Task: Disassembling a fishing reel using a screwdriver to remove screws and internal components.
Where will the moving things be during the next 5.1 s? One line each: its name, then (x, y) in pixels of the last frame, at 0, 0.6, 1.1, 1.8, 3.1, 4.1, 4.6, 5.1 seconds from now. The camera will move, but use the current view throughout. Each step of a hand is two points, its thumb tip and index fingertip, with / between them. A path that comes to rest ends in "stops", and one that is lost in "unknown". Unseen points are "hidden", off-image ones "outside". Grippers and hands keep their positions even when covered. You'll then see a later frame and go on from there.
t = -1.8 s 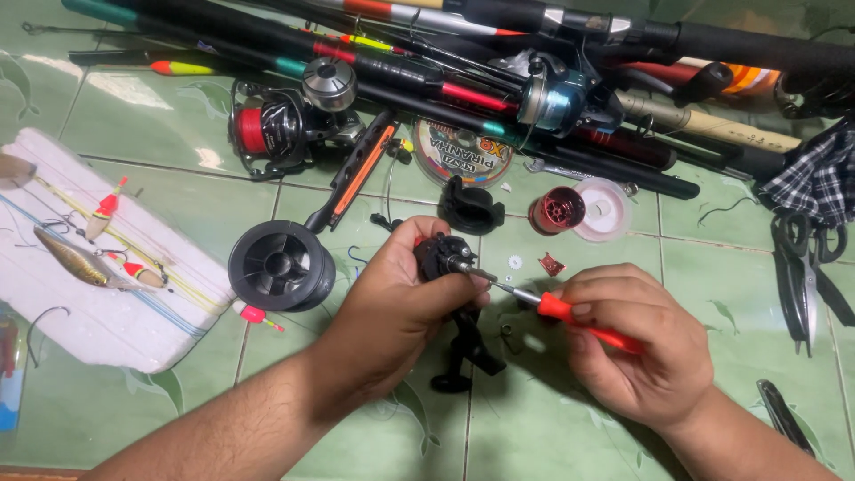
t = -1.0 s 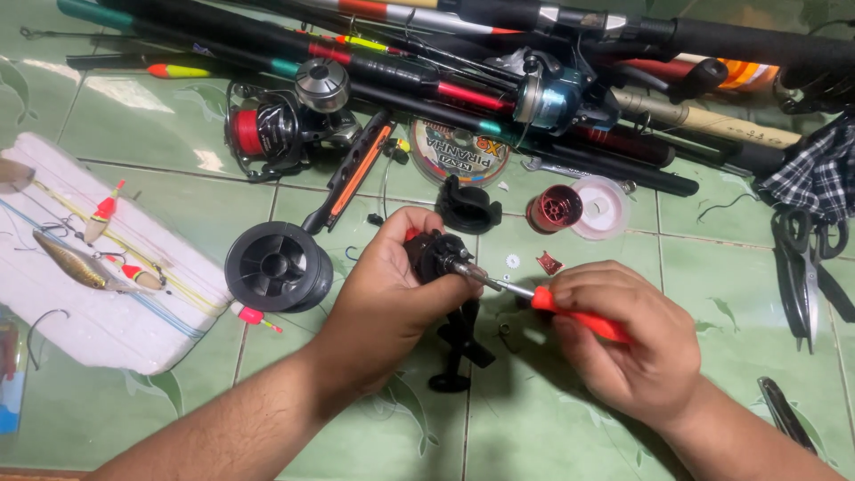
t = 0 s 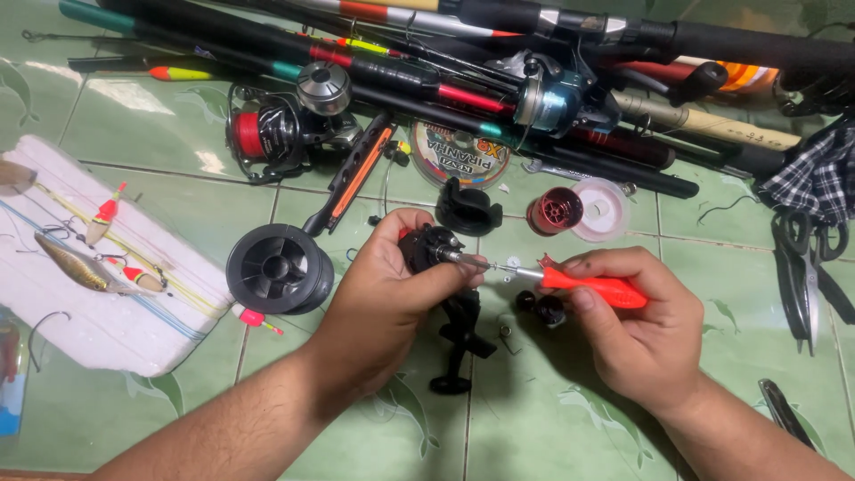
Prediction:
black fishing reel body: (433, 254) (443, 253) (456, 266) stops
orange-handled screwdriver: (570, 283) (581, 284) (566, 298) (561, 303) (559, 286) (557, 290) stops
left hand: (461, 268)/(451, 229) (422, 245)/(448, 226) (436, 257)/(465, 238) (440, 263)/(463, 242) (445, 265)/(460, 246) (453, 267)/(460, 246) stops
right hand: (580, 296)/(581, 272) (592, 300)/(609, 274) (567, 314)/(586, 291) (551, 320)/(574, 296) (571, 309)/(582, 283) (566, 306)/(588, 299) (566, 294)/(573, 297) (559, 299)/(567, 300)

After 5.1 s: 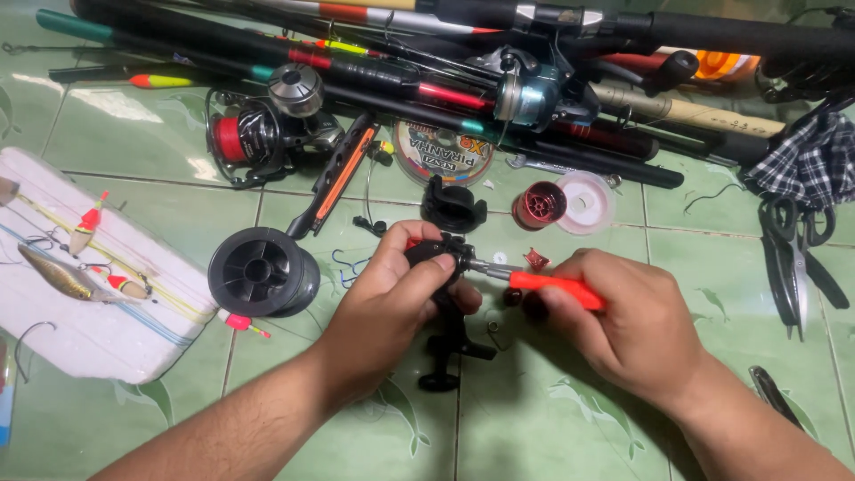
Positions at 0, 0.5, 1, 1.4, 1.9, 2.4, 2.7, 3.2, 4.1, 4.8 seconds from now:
left hand: (442, 263)/(449, 242) (443, 264)/(450, 244) (446, 268)/(452, 247) (443, 263)/(450, 241) (446, 261)/(456, 244) (452, 264)/(463, 248) (455, 272)/(464, 254) (456, 273)/(459, 249) (448, 285)/(442, 244) (450, 282)/(446, 246)
right hand: (547, 293)/(556, 294) (546, 298)/(554, 287) (546, 296)/(552, 283) (540, 302)/(555, 280) (542, 300)/(551, 281) (550, 307)/(558, 284) (553, 292)/(563, 309) (560, 293)/(569, 298) (539, 299)/(535, 302) (527, 312)/(547, 304)

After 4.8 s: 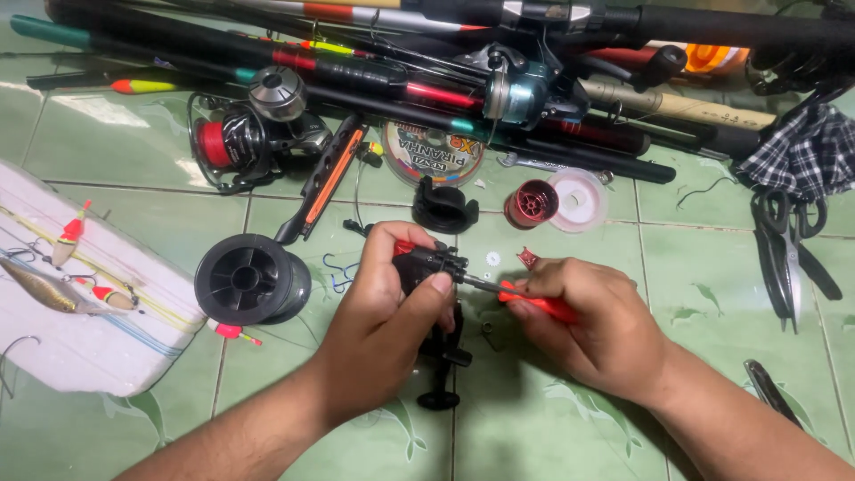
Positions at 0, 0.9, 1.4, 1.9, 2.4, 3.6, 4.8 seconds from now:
black fishing reel body: (426, 271) (409, 247) (407, 256) (409, 259) (411, 261) (425, 284) (422, 283)
orange-handled screwdriver: (526, 295) (562, 257) (547, 278) (542, 281) (560, 264) (559, 297) (559, 305)
left hand: (439, 284)/(435, 248) (411, 254)/(412, 222) (386, 244)/(403, 220) (392, 248)/(405, 226) (403, 252)/(411, 233) (463, 299)/(434, 260) (460, 303)/(422, 262)
right hand: (518, 312)/(537, 304) (576, 265)/(561, 261) (560, 293)/(546, 283) (549, 295)/(539, 283) (576, 273)/(562, 266) (574, 311)/(568, 285) (575, 322)/(566, 297)

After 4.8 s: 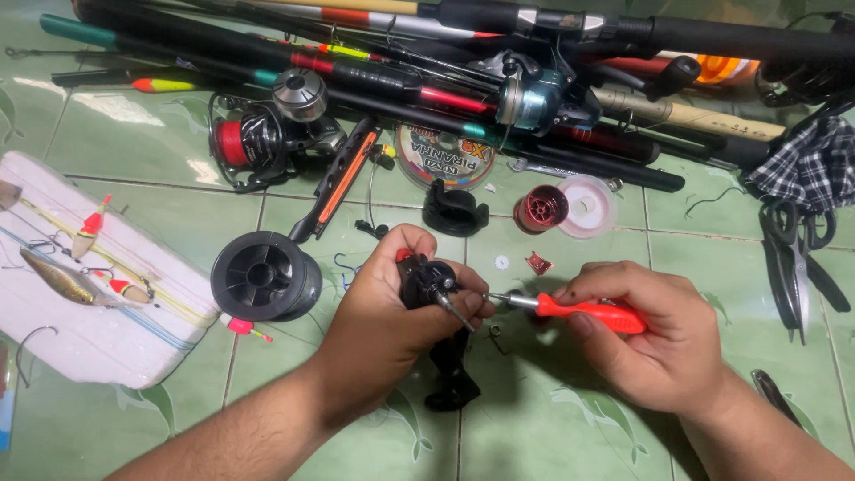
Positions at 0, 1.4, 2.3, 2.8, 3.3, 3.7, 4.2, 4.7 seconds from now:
orange-handled screwdriver: (564, 309) (547, 299) (569, 305) (553, 307) (552, 307) (551, 307) (549, 305) (550, 292)
left hand: (465, 305)/(428, 263) (464, 307)/(418, 265) (466, 301)/(436, 230) (462, 300)/(452, 244) stops
right hand: (579, 326)/(571, 301) (563, 303)/(550, 293) (583, 324)/(592, 295) (547, 325)/(555, 299) (545, 323)/(550, 303) (545, 323)/(551, 300) (547, 322)/(546, 299) (577, 326)/(579, 295)

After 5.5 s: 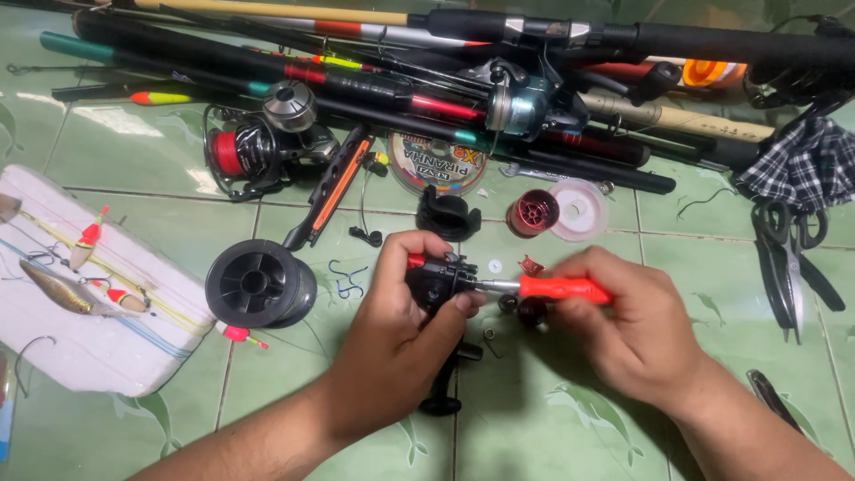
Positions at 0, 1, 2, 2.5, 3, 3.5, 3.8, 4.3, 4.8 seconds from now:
left hand: (464, 304)/(453, 257) (463, 300)/(452, 250) (460, 302)/(446, 255) (464, 293)/(446, 243) (459, 305)/(444, 251) (459, 313)/(443, 253) (462, 302)/(448, 247) (457, 307)/(441, 250) (452, 302)/(439, 248)
right hand: (563, 300)/(545, 291) (568, 298)/(566, 298) (555, 308)/(562, 288) (549, 311)/(561, 280) (560, 288)/(537, 303) (552, 319)/(548, 309) (548, 323)/(579, 269) (548, 296)/(535, 330) (554, 309)/(559, 291)

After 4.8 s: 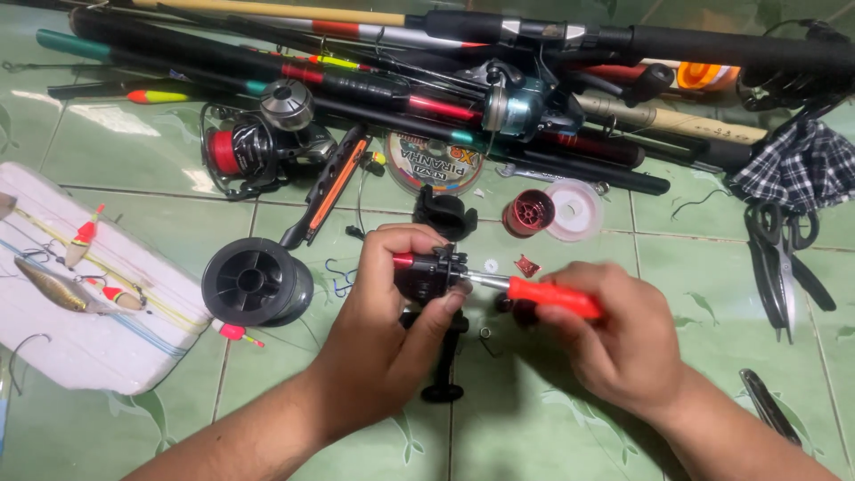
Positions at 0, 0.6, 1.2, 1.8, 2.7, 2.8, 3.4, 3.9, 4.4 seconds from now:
black fishing reel body: (427, 277) (432, 281) (438, 281) (441, 288) (438, 290) (440, 295) (439, 284) (448, 299) (437, 290)
orange-handled screwdriver: (533, 291) (534, 298) (536, 300) (542, 297) (531, 298) (530, 302) (537, 305) stops
left hand: (451, 300)/(438, 245) (458, 305)/(441, 252) (467, 307)/(452, 254) (464, 315)/(449, 252) (459, 314)/(441, 258) (461, 314)/(445, 267) (462, 310)/(451, 255) (467, 321)/(452, 273) (461, 319)/(448, 258)
right hand: (551, 308)/(557, 290) (542, 311)/(549, 287) (533, 297)/(544, 281) (551, 307)/(550, 307) (547, 280)/(542, 323) (540, 275)/(536, 322) (536, 315)/(550, 304) (540, 286)/(545, 295) (544, 330)/(563, 313)

